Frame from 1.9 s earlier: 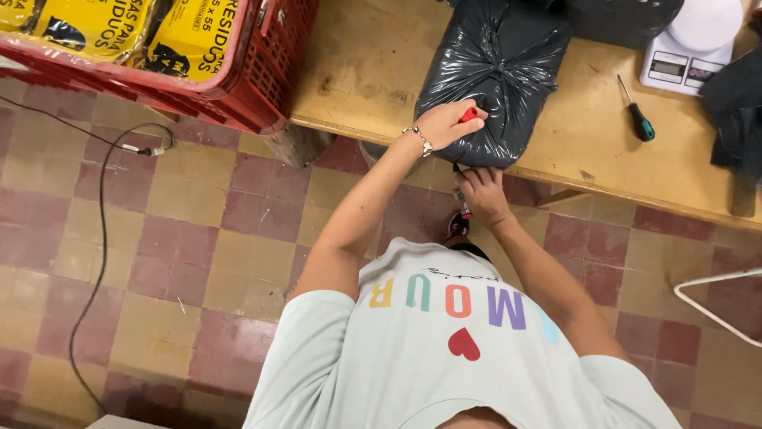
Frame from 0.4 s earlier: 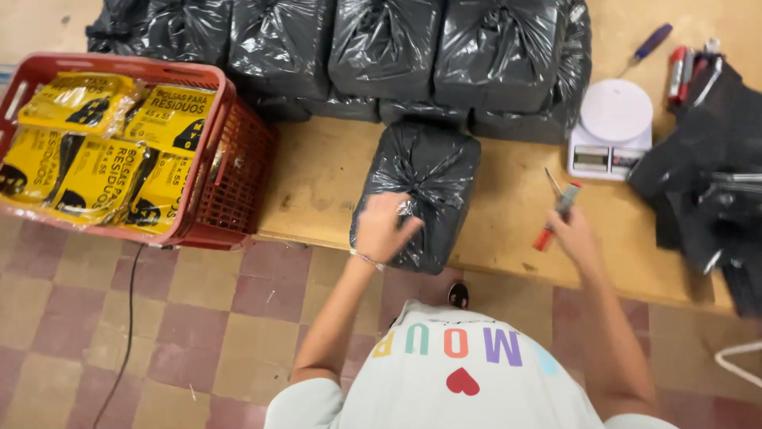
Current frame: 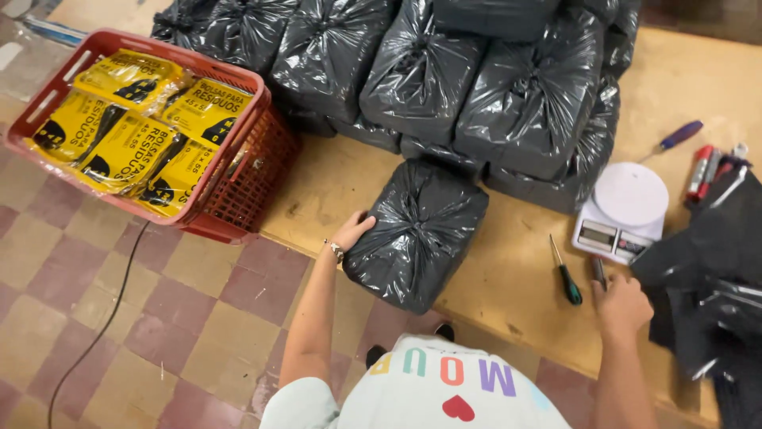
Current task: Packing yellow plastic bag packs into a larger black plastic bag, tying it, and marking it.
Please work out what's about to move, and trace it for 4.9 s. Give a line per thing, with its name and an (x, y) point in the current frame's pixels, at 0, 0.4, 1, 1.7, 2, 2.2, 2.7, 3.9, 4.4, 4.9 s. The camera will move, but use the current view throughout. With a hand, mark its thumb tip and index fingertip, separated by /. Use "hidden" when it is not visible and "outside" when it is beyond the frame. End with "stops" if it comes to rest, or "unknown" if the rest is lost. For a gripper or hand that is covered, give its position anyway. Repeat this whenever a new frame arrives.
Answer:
filled, tied black plastic bag: (417, 232) (415, 231) (420, 246) (318, 93) outside outside outside outside stops
empty black plastic bag: (714, 310) (714, 310) hidden hidden hidden hidden hidden outside outside outside
left hand: (375, 218)/(370, 212) (379, 222)/(374, 215) (390, 258)/(372, 250) (275, 144)/(260, 119) outside outside outside (455, 246)/(461, 248) (482, 251)/(487, 253) (593, 273)/(612, 243)
right hand: (593, 281)/(612, 283) (466, 251)/(474, 251) (451, 250)/(460, 227) (383, 123)/(393, 82) (377, 4)/outside outside outside (684, 271)/(737, 269) (682, 285)/(686, 275) outside

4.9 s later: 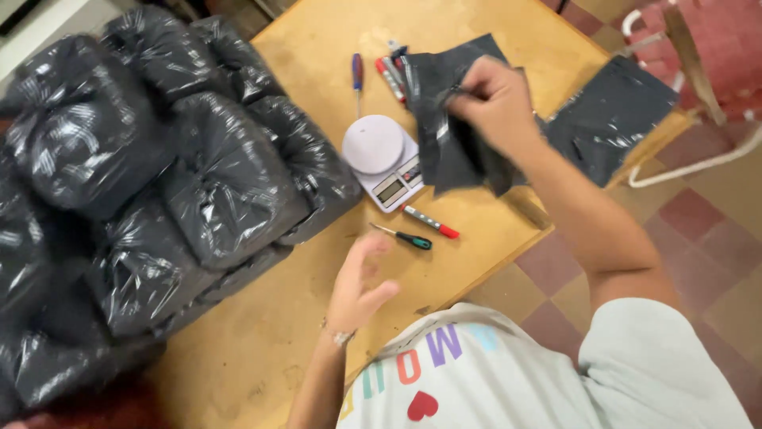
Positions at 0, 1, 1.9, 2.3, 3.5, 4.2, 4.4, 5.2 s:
empty black plastic bag: (482, 137) (189, 365) outside outside outside outside outside outside
left hand: (397, 285)/(386, 242) (93, 418)/(106, 415) outside outside/(141, 427) outside outside outside outside
right hand: (449, 101)/(470, 97) (200, 241)/(214, 239) (249, 380)/(251, 361) outside/(202, 426) outside outside outside outside

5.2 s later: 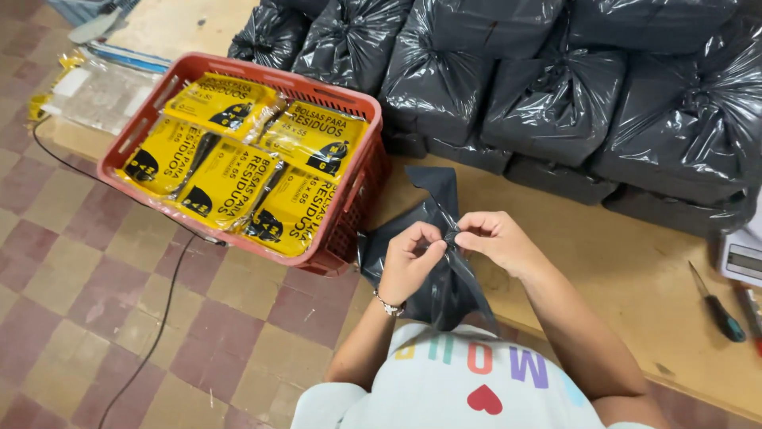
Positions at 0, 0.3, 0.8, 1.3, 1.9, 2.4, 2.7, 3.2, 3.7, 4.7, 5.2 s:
empty black plastic bag: (435, 256) (433, 259) (431, 248) (437, 235) (455, 237) (463, 242) (467, 244) (477, 272) (556, 219) (692, 275) (674, 268)
left hand: (443, 242)/(440, 242) (447, 244)/(445, 247) (432, 230)/(429, 234) (496, 276)/(475, 260) (444, 233)/(446, 239) (449, 228)/(447, 234) (480, 284)/(470, 255) (467, 250)/(431, 238) (469, 210)/(418, 176) (499, 240)/(493, 246) (478, 227)/(480, 228)
right hand: (455, 239)/(455, 238) (463, 241)/(465, 239) (473, 272)/(469, 268) (473, 224)/(485, 227) (479, 227)/(493, 232) (466, 265)/(494, 216) (490, 267)/(487, 265) (579, 297)/(584, 288) (682, 262)/(704, 246) outside outside

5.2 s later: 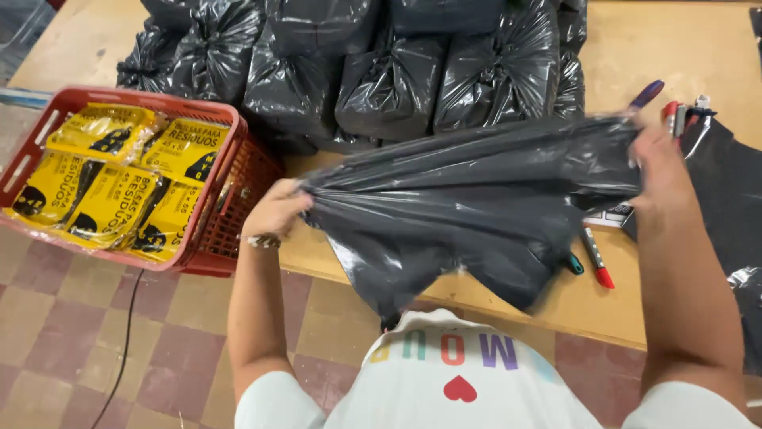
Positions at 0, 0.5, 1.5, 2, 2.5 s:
empty black plastic bag: (470, 209) (475, 218) (443, 224) (455, 245) (461, 237)
left hand: (315, 199)/(318, 200) (334, 186)/(329, 180) (409, 212)/(407, 208) (419, 251)/(412, 235) (419, 257)/(446, 228)
right hand: (643, 208)/(628, 152) (698, 175)/(618, 181) (464, 231)/(477, 214) (468, 251)/(482, 236) (468, 256)/(468, 218)

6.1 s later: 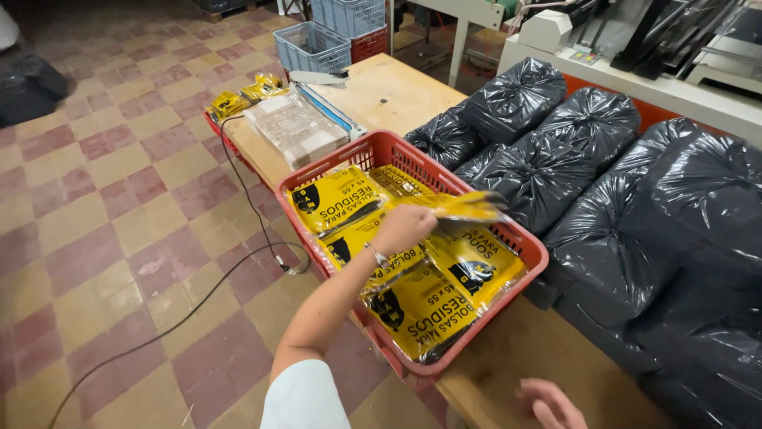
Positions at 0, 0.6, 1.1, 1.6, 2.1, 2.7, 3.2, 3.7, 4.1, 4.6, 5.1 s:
bunch of yellow bag packs: (458, 209) (543, 358) outside outside outside outside outside outside outside outside outside
left hand: (434, 215)/(424, 235) outside outside (530, 411)/(511, 388) outside/(536, 416) outside (542, 406)/(527, 387) outside/(559, 413) outside/(549, 414) (552, 411)/(539, 380) (456, 246)/(445, 243)
right hand: (534, 399)/(521, 386) (590, 416)/(572, 416) outside outside outside outside outside outside outside outside outside

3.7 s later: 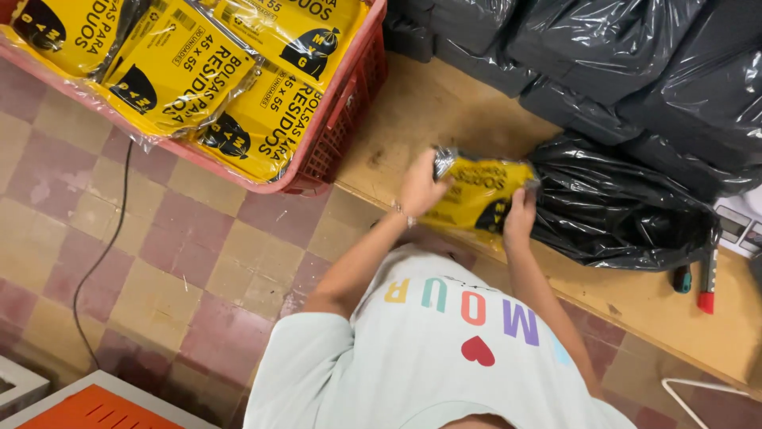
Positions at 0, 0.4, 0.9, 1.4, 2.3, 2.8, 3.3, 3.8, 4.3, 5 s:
empty black plastic bag: (621, 205) (621, 205) (621, 205) (621, 205) (621, 205) (621, 205) (621, 205) (621, 205) (621, 205) (552, 247)
bunch of yellow bag packs: (479, 194) (482, 207) (460, 181) (451, 177) (454, 172) (454, 172) (454, 172) (482, 197) (592, 233) (612, 224)
bunch of yellow bag packs: (292, 26) (292, 26) (292, 26) (302, 13) (310, 48) (464, 168) (461, 171) (463, 206) (553, 235) (586, 214)
left hand: (452, 178)/(441, 161) (456, 185)/(437, 165) (435, 162)/(420, 138) (277, 12)/(263, 14) (264, 106)/(244, 93) (415, 154)/(414, 145) (432, 145)/(423, 116) (483, 185)/(443, 169) (541, 193)/(546, 185) (522, 296)/(512, 292)
right hand: (521, 186)/(529, 180) (501, 207)/(521, 199) (470, 198)/(499, 188) (481, 201)/(514, 187) (431, 155)/(451, 117) (525, 161)/(517, 171) (500, 218)/(505, 227) (466, 194)/(448, 214) (548, 250)/(539, 236) (590, 221)/(589, 206)

